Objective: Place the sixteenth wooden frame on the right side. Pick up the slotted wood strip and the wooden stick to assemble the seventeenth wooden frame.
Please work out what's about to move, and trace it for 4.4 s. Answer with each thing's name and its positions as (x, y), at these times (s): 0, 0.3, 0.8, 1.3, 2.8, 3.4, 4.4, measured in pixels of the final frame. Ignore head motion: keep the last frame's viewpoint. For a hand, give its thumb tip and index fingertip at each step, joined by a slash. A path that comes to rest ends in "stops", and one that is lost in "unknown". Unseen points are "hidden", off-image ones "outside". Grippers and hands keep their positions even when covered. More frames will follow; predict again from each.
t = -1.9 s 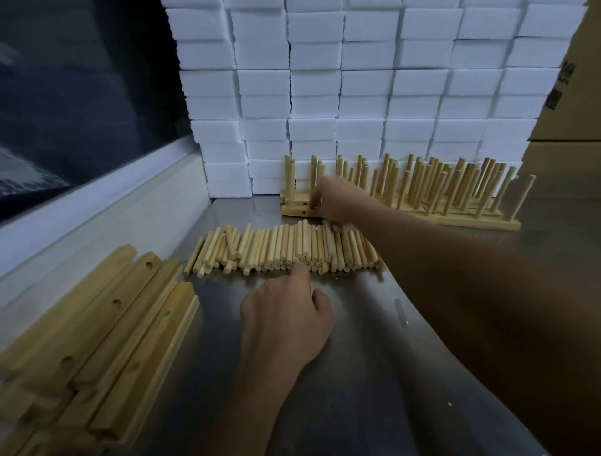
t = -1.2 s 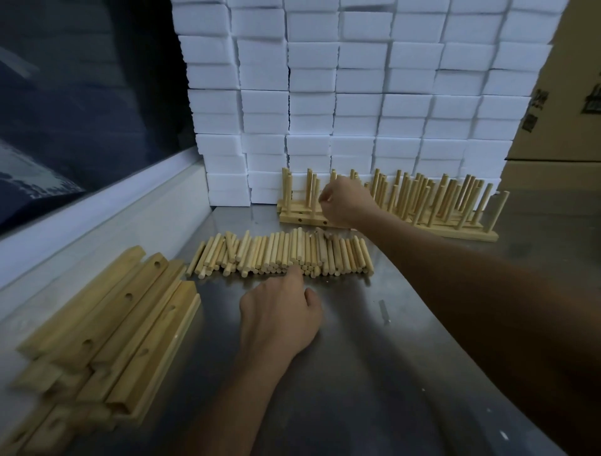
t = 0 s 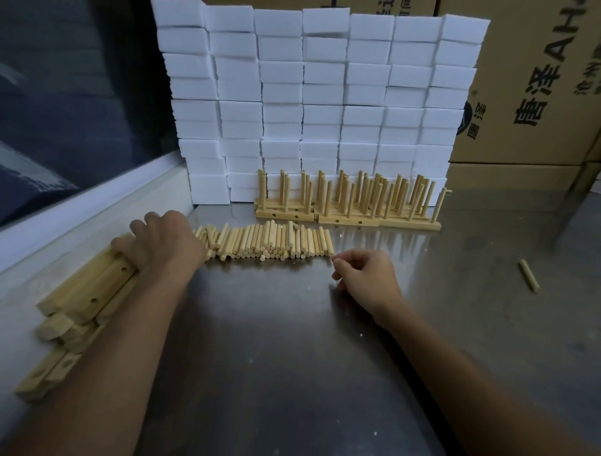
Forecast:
wood strip with three holes: (101, 291) (101, 292) (195, 289) (301, 286) (292, 276) (297, 277) (299, 276)
round wooden stick: hidden hidden hidden hidden (317, 230) (324, 242) (359, 240)
left hand: (183, 250)/(175, 233) (175, 250)/(167, 231) (187, 228)/(191, 209) (298, 239)/(289, 222) (300, 254)/(307, 252) (307, 254)/(312, 248) (308, 248)/(310, 245)
right hand: (338, 257)/(332, 257) (339, 258)/(333, 258) (338, 259)/(332, 258) (306, 258)/(302, 247) (320, 237)/(329, 244) (343, 256)/(334, 242) (357, 232)/(352, 237)

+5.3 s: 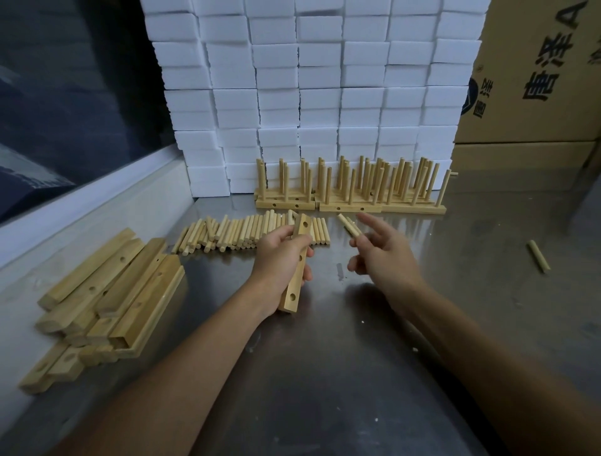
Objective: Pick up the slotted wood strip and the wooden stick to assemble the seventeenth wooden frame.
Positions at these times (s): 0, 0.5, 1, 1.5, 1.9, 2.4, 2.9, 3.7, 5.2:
wood strip with three holes: (297, 263) (300, 260) (309, 251) (321, 242) (325, 243) (326, 232) (314, 235) (291, 254) (289, 251)
round wooden stick: (350, 227) (343, 228) (348, 238) (339, 239) (338, 242) (341, 232) (346, 227) (314, 210) (315, 212)
left hand: (308, 234)/(312, 228) (319, 232)/(326, 224) (327, 236)/(338, 233) (325, 245)/(330, 252) (326, 249)/(327, 249) (325, 239)/(323, 237) (321, 228)/(335, 225) (290, 243)/(301, 241) (290, 239)/(302, 240)
right hand: (359, 238)/(359, 212) (344, 227)/(337, 235) (337, 237)/(339, 230) (336, 239)/(339, 241) (337, 236)/(329, 253) (341, 225)/(331, 249) (375, 205)/(358, 228) (360, 239)/(365, 247) (346, 221)/(356, 232)

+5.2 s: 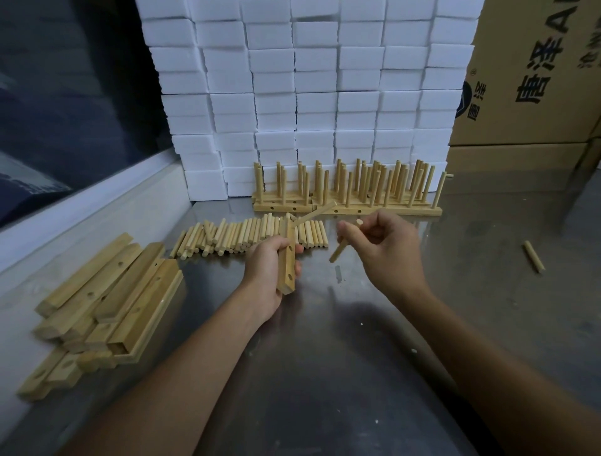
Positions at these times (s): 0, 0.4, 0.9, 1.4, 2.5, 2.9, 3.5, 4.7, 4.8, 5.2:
wood strip with three holes: (287, 254) (293, 250) (303, 256) (303, 254) (308, 255) (313, 255) (306, 252) (275, 243) (276, 246) (283, 244)
round wooden stick: (313, 214) (310, 206) (339, 208) (346, 219) (346, 230) (344, 233) (341, 230) (282, 193) stops
round wooden stick: (344, 243) (351, 229) (317, 249) (332, 255) (319, 260) (323, 258) (318, 255) (295, 219) (292, 219) (293, 209)
round wooden stick: hidden hidden hidden hidden hidden hidden hidden (325, 234) (327, 233) (351, 224)
left hand: (288, 242)/(300, 243) (290, 231)/(304, 232) (301, 235)/(320, 242) (304, 237)/(316, 230) (311, 243)/(316, 233) (313, 243)/(314, 228) (307, 239)/(306, 220) (272, 235)/(288, 237) (272, 235)/(290, 236) (275, 230)/(296, 235)
right hand: (343, 224)/(353, 235) (352, 222)/(345, 242) (317, 250)/(314, 246) (315, 252)/(319, 252) (321, 256)/(329, 267) (329, 258)/(331, 269) (317, 249)/(325, 265) (325, 241)/(329, 248) (330, 237)/(332, 247) (361, 212)/(364, 211)

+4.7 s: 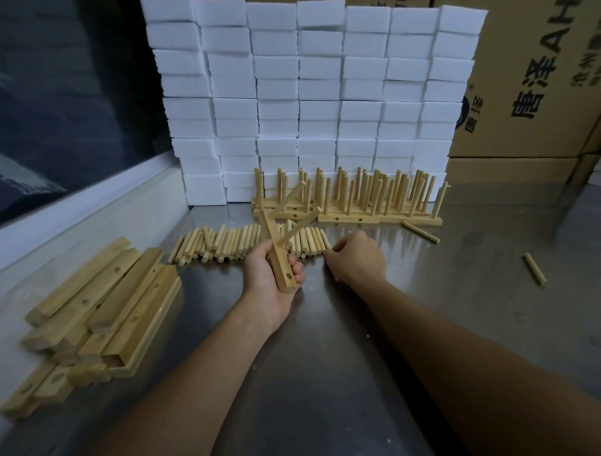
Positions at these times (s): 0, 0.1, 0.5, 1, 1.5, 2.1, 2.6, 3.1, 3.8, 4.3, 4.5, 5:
wood strip with three holes: (278, 251) (279, 253) (286, 252) (292, 251) (292, 250) (291, 251) (298, 246) (301, 245) (297, 245) (300, 242) (303, 248) (314, 228)
round wooden stick: (286, 200) (286, 203) (291, 201) (311, 200) (320, 201) (324, 209) (329, 218) (333, 219) (328, 212) (301, 202) (303, 204) (309, 192)
round wooden stick: (299, 227) (296, 226) (297, 217) (313, 220) (318, 228) (321, 241) (331, 254) (335, 256) (334, 247) (331, 225) (332, 232) (341, 207)
round wooden stick: (327, 243) (329, 241) (356, 232) (324, 251) (315, 276) (299, 283) (301, 280) (305, 279) (310, 277) (363, 236) (371, 238) (373, 212)
left hand: (275, 242)/(291, 245) (275, 242)/(293, 243) (278, 237)/(299, 243) (286, 238)/(306, 249) (285, 237)/(305, 252) (286, 241)/(306, 256) (290, 241)/(307, 255) (294, 241)/(310, 256) (292, 238)/(308, 246) (303, 250)/(307, 248) (308, 255)/(312, 250) (287, 253)/(291, 254)
right hand: (327, 249)/(331, 256) (332, 246)/(334, 256) (366, 221)/(370, 220) (324, 252)/(320, 251) (303, 275)/(294, 268) (305, 286)/(305, 288) (302, 287)/(303, 291) (301, 283)/(302, 291) (306, 276)/(312, 289) (323, 262)/(322, 254) (319, 260)/(315, 253) (327, 242)/(326, 234)

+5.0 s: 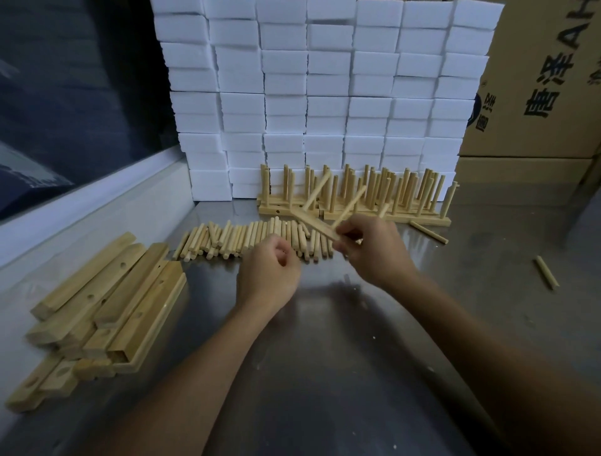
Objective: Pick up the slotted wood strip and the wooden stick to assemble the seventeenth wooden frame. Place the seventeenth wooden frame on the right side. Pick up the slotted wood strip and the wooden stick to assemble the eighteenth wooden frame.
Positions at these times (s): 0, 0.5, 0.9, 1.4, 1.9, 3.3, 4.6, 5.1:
wood strip with three holes: (322, 228) (321, 216) (299, 219) (301, 219) (305, 219) hidden hidden hidden
round wooden stick: (317, 190) (306, 193) (283, 195) (277, 196) (280, 196) hidden hidden hidden
round wooden stick: (349, 206) (332, 187) (311, 194) (305, 195) (306, 196) hidden hidden hidden
round wooden stick: (382, 212) (359, 187) (335, 189) (334, 190) (331, 197) hidden hidden hidden
wood strip with three holes: (132, 284) (132, 284) (132, 284) (132, 284) (132, 284) (130, 283) (293, 269) (309, 258)
left hand: (293, 252)/(298, 253) (295, 261)/(300, 268) (300, 262)/(301, 269) (300, 263)/(301, 268) (293, 262)/(300, 268) (181, 251)/(178, 241) (274, 230)/(274, 208) (297, 245)/(310, 243)
right hand: (334, 241)/(333, 233) (335, 214)/(334, 213) (316, 212)/(312, 213) (314, 220)/(308, 219) (339, 244)/(330, 245) (352, 249)/(343, 245) (286, 259)/(288, 244) (313, 252)/(309, 258)

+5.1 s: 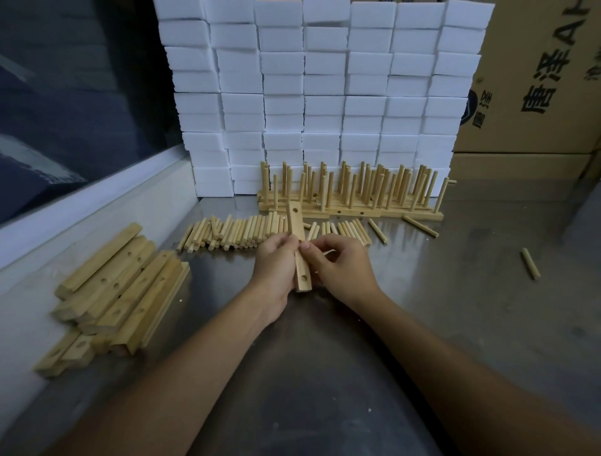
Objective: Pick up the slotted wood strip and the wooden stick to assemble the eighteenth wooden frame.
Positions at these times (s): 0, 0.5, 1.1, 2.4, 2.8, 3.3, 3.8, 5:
wood strip with three holes: (300, 246) (276, 252) (275, 249) (294, 274) (299, 275) (307, 270) (313, 266) (320, 267)
round wooden stick: hidden (314, 239) (314, 236) (320, 241) (329, 243) (331, 249) (338, 251) (342, 250)
left hand: (292, 236)/(304, 234) (277, 250)/(289, 247) (281, 247)/(290, 248) (308, 255)/(319, 239) (314, 266)/(320, 231) (314, 270)/(324, 232) (313, 276)/(318, 241) (326, 268)/(333, 236)
right hand: (305, 242)/(303, 248) (332, 245)/(333, 250) (306, 241)/(320, 247) (324, 245)/(319, 233) (342, 249)/(334, 251) (342, 258)/(341, 260) (336, 251)/(337, 259) (339, 242)/(336, 263)

